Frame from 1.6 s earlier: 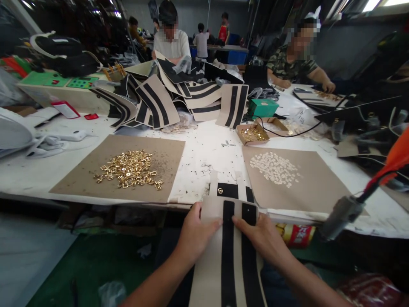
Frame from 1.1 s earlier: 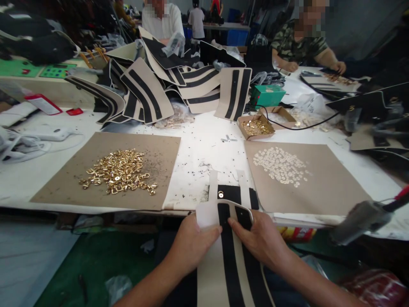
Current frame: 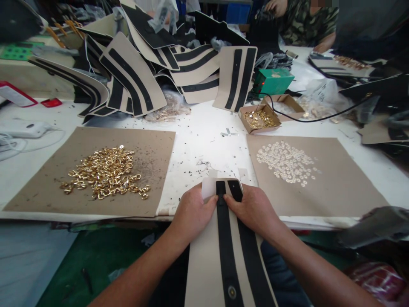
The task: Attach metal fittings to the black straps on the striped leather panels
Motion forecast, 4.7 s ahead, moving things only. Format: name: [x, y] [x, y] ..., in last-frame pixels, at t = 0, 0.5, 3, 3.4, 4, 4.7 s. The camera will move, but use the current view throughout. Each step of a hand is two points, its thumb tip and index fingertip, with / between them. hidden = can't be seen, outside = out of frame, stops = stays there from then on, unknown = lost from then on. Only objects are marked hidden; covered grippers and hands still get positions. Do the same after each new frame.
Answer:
beige panel with black stripes: [227, 249] [229, 250] hidden [222, 272] [227, 269] [230, 265]
left hand: [215, 195]/[216, 188] [224, 206]/[225, 196] unknown

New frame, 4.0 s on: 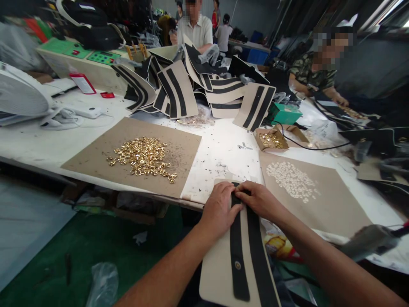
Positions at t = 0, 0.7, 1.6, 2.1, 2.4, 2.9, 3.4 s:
grey electric screwdriver: [367, 241] [367, 241] [340, 179] [273, 165] [272, 164] [268, 168] [255, 163]
beige panel with black stripes: [238, 249] [240, 246] [236, 247] [236, 243] [235, 243] [231, 242] [236, 246]
right hand: [238, 194]/[235, 197] [282, 198]/[278, 190] [297, 180]/[299, 173] [244, 167]/[247, 167] [242, 167]/[246, 175] [237, 179]/[244, 183] [237, 172]/[239, 176]

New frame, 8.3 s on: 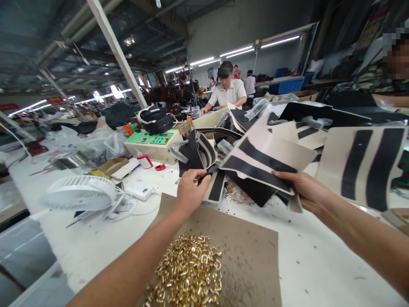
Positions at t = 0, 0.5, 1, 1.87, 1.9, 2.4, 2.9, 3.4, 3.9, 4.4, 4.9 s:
beige panel with black stripes: [267, 157] [295, 169] [350, 193] [350, 193] [350, 193] hidden hidden hidden hidden hidden hidden
beige panel with black stripes: [197, 157] [202, 150] [199, 154] [204, 159] [203, 157] [359, 184] hidden hidden hidden hidden hidden
beige panel with black stripes: [215, 186] [215, 186] [215, 186] [198, 202] [201, 203] [353, 251] [346, 243] [340, 237] stops
left hand: [209, 177]/[207, 174] [196, 161]/[181, 156] [189, 151]/[188, 154] [195, 134]/[195, 139] [192, 130]/[193, 134] [347, 147]/[336, 149] unknown

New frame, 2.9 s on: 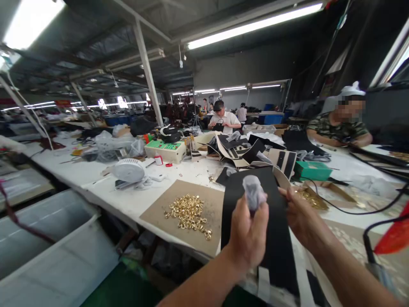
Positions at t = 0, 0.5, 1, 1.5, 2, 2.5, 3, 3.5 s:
beige panel with black stripes: [257, 217] [267, 304] outside outside outside outside stops
gold metal fitting: hidden hidden hidden [208, 235] [242, 227] [271, 256] [275, 260] [273, 255]
left hand: [261, 207]/[263, 198] outside/[204, 297] outside outside outside outside outside outside
right hand: [284, 187]/[271, 189] [280, 288]/[266, 269] [250, 293]/[243, 282] [212, 235]/[209, 235] [245, 227]/[244, 229] [272, 260]/[267, 259] [277, 266]/[274, 260] [277, 261]/[272, 260]

